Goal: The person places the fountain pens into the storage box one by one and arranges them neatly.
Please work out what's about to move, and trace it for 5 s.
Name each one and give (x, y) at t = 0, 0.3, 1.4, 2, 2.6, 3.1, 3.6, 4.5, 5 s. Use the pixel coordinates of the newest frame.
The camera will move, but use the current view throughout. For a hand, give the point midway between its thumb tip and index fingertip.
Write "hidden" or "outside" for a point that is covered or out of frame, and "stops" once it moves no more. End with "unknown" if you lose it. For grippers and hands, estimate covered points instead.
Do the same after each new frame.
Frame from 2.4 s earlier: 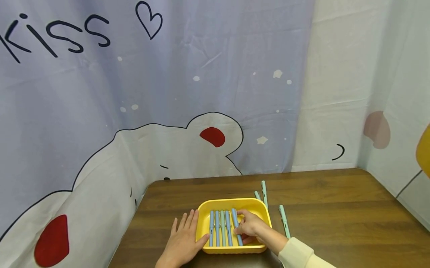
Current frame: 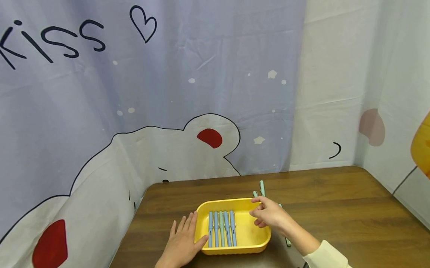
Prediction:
mint green fountain pen: (285, 227) (285, 227) (285, 227) (285, 227) (284, 225) (286, 225) (289, 222) (282, 211) (279, 205)
right hand: (247, 206) (255, 203) (281, 206) (280, 210) (278, 214) (278, 216) (283, 213) (278, 203) (275, 197)

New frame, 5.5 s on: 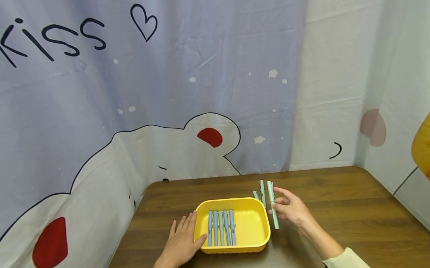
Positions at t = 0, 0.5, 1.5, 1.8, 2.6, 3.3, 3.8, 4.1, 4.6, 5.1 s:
mint green fountain pen: (273, 205) (265, 205) (253, 212) (250, 214) (246, 217) (241, 222) (239, 224) stops
right hand: (269, 196) (261, 196) (249, 199) (247, 202) (243, 205) (239, 211) (237, 214) (236, 215) (237, 218) (236, 220)

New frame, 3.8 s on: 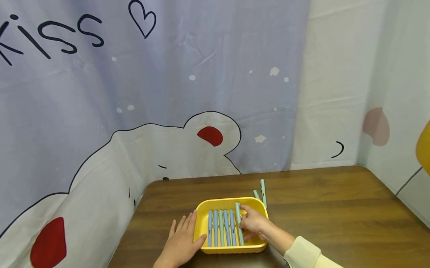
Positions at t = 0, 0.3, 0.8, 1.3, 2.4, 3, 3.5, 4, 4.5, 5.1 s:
right hand: (237, 214) (237, 215) (237, 218) (237, 220) (240, 206) (253, 189) (263, 181) (263, 182) (260, 185) (264, 190)

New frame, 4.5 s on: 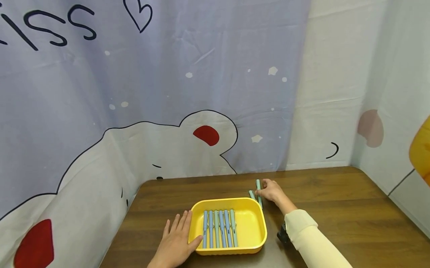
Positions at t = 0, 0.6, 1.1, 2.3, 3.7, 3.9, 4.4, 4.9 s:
mint green fountain pen: (259, 194) (265, 195) (269, 192) (276, 195) (267, 205) (265, 207) (258, 212) (253, 213)
right hand: (256, 185) (260, 190) (266, 185) (272, 185) (262, 192) (259, 194) (252, 198) (248, 200)

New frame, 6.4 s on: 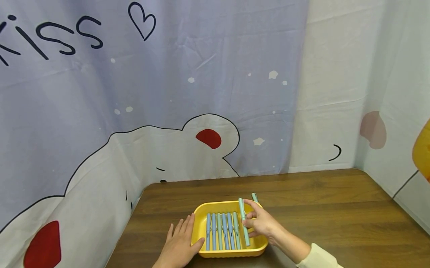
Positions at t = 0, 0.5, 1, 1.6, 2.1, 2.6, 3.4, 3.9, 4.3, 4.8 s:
mint green fountain pen: (244, 222) (243, 226) (242, 227) stops
right hand: (240, 210) (239, 214) (240, 217) (240, 221) (240, 222) (242, 221) (241, 205) (250, 193) (253, 190) (254, 189)

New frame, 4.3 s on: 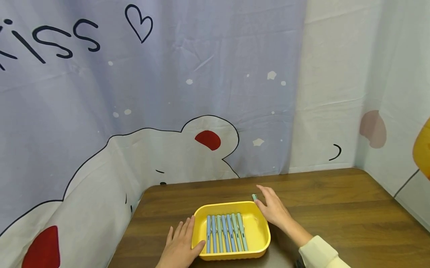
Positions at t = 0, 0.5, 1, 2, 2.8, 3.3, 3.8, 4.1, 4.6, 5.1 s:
mint green fountain pen: (255, 198) (255, 198) (257, 201) (272, 210) (274, 208) (270, 207) (264, 208) (259, 213) (252, 221) (250, 225)
right hand: (253, 191) (254, 190) (254, 196) (261, 202) (265, 202) (263, 196) (257, 195) (252, 200) (245, 207) (244, 211)

